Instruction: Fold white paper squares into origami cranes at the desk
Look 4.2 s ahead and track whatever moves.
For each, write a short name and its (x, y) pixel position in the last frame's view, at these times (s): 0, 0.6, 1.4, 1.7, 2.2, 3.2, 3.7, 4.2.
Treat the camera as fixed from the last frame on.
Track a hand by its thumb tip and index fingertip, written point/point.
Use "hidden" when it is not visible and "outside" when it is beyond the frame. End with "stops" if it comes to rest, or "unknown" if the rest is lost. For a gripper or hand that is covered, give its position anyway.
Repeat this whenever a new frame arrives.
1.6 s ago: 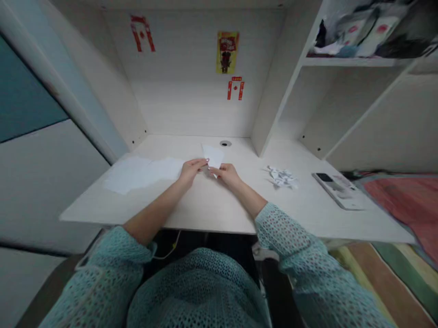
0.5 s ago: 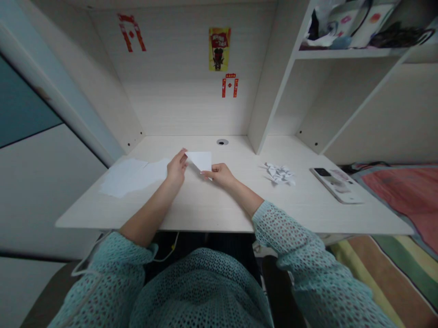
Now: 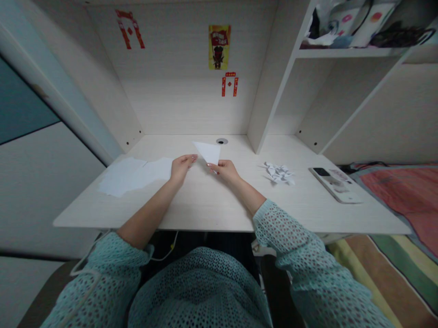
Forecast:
white paper square: (209, 152) (207, 160) (204, 155) (204, 156) (209, 151) (211, 151) (209, 156) (209, 162)
left hand: (196, 155)/(197, 156) (202, 158)/(201, 164) (201, 155)/(206, 160) (204, 158)/(207, 163) (200, 156)/(197, 162) (199, 160)/(200, 161) (206, 163)/(201, 149) (208, 167)/(207, 162)
right hand: (208, 164)/(211, 171) (215, 157)/(213, 160) (210, 163)/(211, 164) (210, 165)/(210, 166) (224, 152)/(225, 158) (221, 157)/(221, 159) (220, 154)/(220, 160) (218, 158)/(218, 158)

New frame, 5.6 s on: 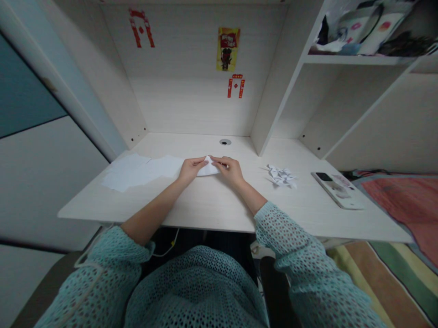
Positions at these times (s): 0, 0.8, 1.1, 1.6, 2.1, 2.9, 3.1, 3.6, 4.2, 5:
white paper square: (208, 168) (207, 169) (208, 170) (206, 161) (210, 162) (207, 160) (209, 158) (212, 157) stops
left hand: (209, 162)/(209, 157) (209, 163)/(209, 161) (210, 163)/(209, 160) (204, 157)/(202, 154) (206, 158)/(206, 157) (202, 155)/(202, 158) (206, 157)/(204, 152) (213, 166)/(211, 167) (214, 168)/(212, 171) (214, 168)/(213, 170)
right hand: (214, 163)/(210, 157) (214, 164)/(210, 160) (215, 164)/(210, 160) (213, 159)/(218, 153) (208, 163)/(209, 167) (209, 165)/(212, 171) (210, 164)/(213, 170) (213, 161)/(216, 169) (212, 164)/(217, 170) (228, 152)/(226, 161)

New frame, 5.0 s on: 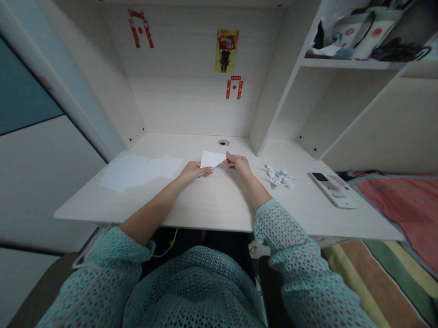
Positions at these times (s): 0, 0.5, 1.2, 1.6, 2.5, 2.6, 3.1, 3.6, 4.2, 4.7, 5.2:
left hand: (213, 168)/(212, 170) (213, 172)/(211, 172) (208, 162)/(209, 163) (207, 160)/(207, 161) (192, 151)/(194, 154) (192, 152)/(193, 153) (192, 152)/(193, 152) (190, 153)/(193, 157) (204, 159)/(205, 159) (204, 159)/(203, 167) (199, 154)/(206, 160)
right hand: (226, 152)/(225, 161) (218, 159)/(218, 158) (212, 162)/(211, 165) (208, 168)/(208, 170) (204, 172)/(205, 173) (204, 171)/(205, 173) (204, 172)/(204, 174) (203, 173)/(204, 174) (213, 164)/(213, 166) (217, 157)/(214, 163) (215, 163)/(214, 163)

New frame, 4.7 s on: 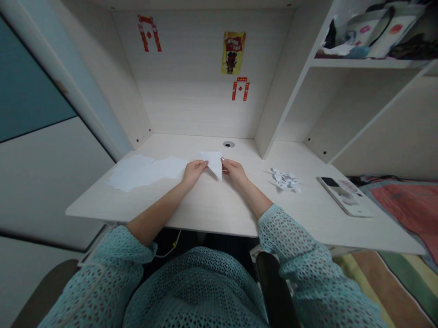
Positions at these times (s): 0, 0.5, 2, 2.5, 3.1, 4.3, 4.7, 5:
white paper square: (214, 161) (211, 160) (216, 158) (219, 156) (211, 169) stops
left hand: (209, 161)/(207, 168) (203, 155)/(210, 162) (205, 162)/(206, 161) (205, 168)/(206, 167) (211, 164)/(211, 159) (211, 163)/(212, 157) (214, 165)/(214, 160) (214, 165)/(214, 160)
right hand: (222, 159)/(219, 165) (219, 165)/(219, 165) (229, 164)/(224, 158) (231, 156)/(232, 160) (216, 166)/(218, 164) (219, 163)/(219, 154) (221, 161)/(219, 158) (221, 161)/(219, 158)

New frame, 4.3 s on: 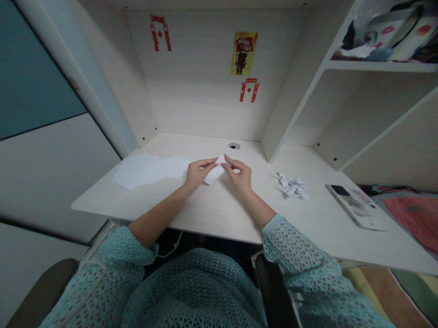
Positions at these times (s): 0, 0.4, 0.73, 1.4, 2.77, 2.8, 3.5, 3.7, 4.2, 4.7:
white paper square: (216, 170) (217, 172) (217, 172) (215, 167) (218, 164) (218, 164) (218, 170) (217, 169) (217, 170) (222, 157)
left hand: (217, 164)/(217, 158) (219, 166)/(219, 161) (219, 166)/(219, 161) (213, 161)/(212, 156) (220, 169)/(219, 171) (220, 169)/(218, 172) (218, 176)/(213, 179) (217, 174)/(213, 177) (215, 171)/(211, 170) (216, 165)/(216, 165)
right hand: (224, 165)/(225, 156) (226, 162)/(224, 160) (226, 162)/(225, 160) (217, 168)/(218, 174) (222, 166)/(220, 169) (222, 166)/(220, 168) (243, 155)/(242, 160) (239, 156)/(237, 159) (220, 176)/(225, 179) (220, 167)/(219, 169)

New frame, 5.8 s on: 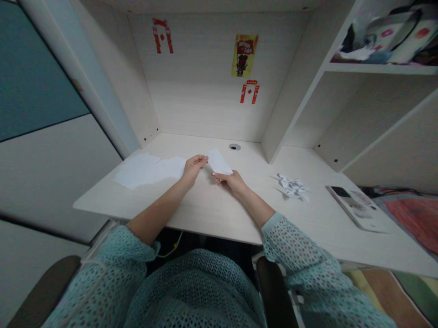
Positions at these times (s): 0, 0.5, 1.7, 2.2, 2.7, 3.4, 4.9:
white paper square: (219, 162) (220, 157) (217, 159) (211, 156) (220, 167) (220, 167) (219, 161)
left hand: (208, 158)/(208, 161) (205, 156)/(206, 162) (217, 166)/(216, 169) (213, 162)/(213, 164) (216, 174)/(221, 162) (223, 173)/(222, 164) (210, 161)/(211, 162)
right hand: (214, 175)/(215, 175) (221, 167)/(223, 172) (227, 163)/(223, 168) (240, 154)/(226, 158) (225, 162)/(223, 169) (221, 168)/(221, 171) (234, 161)/(230, 160)

